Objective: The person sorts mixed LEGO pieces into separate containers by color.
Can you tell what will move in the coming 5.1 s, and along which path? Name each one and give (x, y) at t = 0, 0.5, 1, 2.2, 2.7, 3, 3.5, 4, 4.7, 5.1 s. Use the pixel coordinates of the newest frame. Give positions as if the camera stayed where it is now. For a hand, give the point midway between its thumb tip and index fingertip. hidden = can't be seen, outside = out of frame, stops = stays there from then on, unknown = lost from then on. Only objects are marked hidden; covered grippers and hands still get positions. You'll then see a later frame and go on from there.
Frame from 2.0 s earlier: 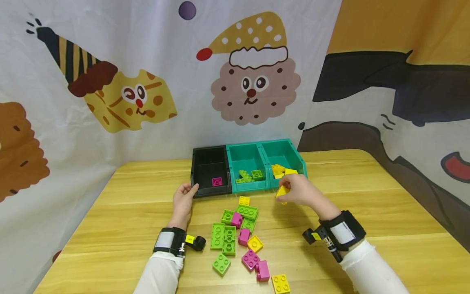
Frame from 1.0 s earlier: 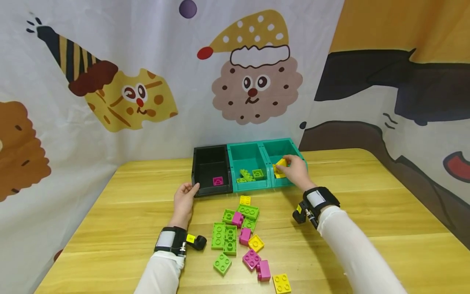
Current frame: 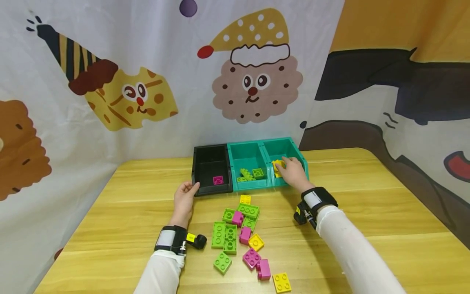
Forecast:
yellow square brick: (282, 282) (282, 282) (282, 282) (282, 282) (282, 282) (282, 282) (278, 281) (278, 278) (281, 256) (285, 220)
right hand: (283, 161) (280, 157) (271, 175) (269, 221) (274, 258) (275, 273) (275, 280) (280, 283) (284, 261) (286, 225)

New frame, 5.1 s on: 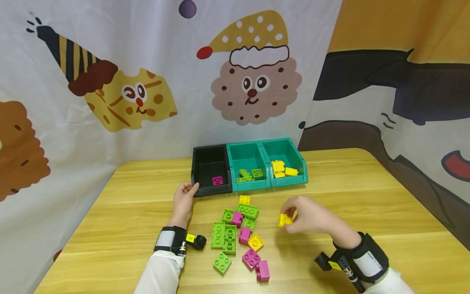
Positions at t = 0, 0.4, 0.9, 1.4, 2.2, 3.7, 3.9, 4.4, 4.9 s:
yellow square brick: (285, 220) (284, 187) (285, 166) (280, 164) (276, 160) stops
right hand: (286, 225) (286, 189) (286, 166) (283, 164) (281, 168) (269, 192) (263, 197) (251, 210) (250, 216)

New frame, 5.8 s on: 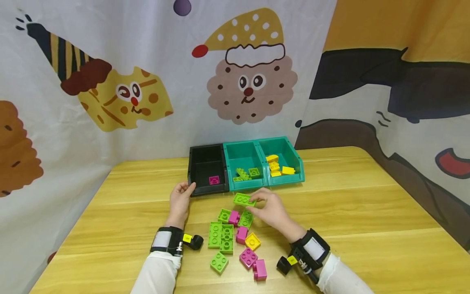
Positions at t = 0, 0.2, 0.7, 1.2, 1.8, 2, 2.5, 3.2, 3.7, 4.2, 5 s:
long green brick: (245, 200) (247, 194) (253, 177) (250, 174) (242, 170) (240, 170) (242, 170) stops
right hand: (250, 207) (253, 201) (259, 183) (253, 179) (250, 178) (249, 178) (246, 177) (250, 176) (265, 186) (300, 173) (304, 176)

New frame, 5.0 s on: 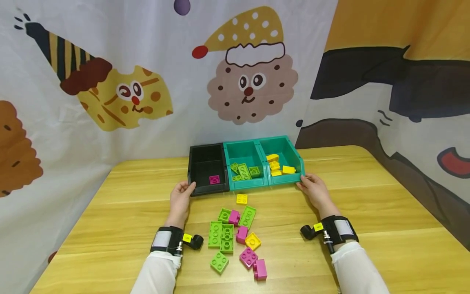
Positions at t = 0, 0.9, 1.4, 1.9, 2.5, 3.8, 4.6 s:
long green brick: (214, 234) (214, 234) (214, 234) (214, 234) (215, 237) (217, 230) (227, 187)
left hand: (195, 183) (188, 180) (216, 192) (217, 233) (217, 247) (219, 237) (231, 195)

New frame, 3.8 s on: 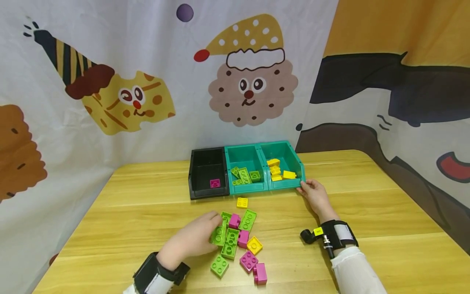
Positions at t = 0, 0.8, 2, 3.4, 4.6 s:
long green brick: (219, 232) (229, 190) (242, 174) (246, 175) (246, 175)
left hand: (221, 239) (233, 198) (247, 182) (250, 182) (231, 215)

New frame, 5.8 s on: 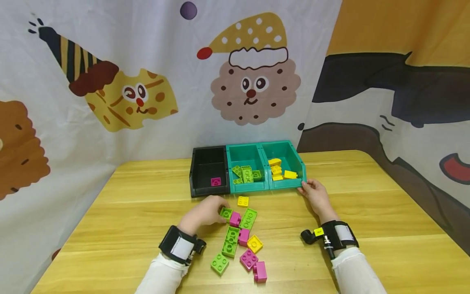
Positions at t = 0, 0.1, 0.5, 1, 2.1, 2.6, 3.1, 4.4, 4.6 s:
green square brick: (226, 213) (226, 212) (226, 205) (229, 191) (250, 176) stops
left hand: (230, 216) (230, 215) (231, 207) (233, 193) (253, 177) (250, 178) (252, 175) (246, 211) (246, 214)

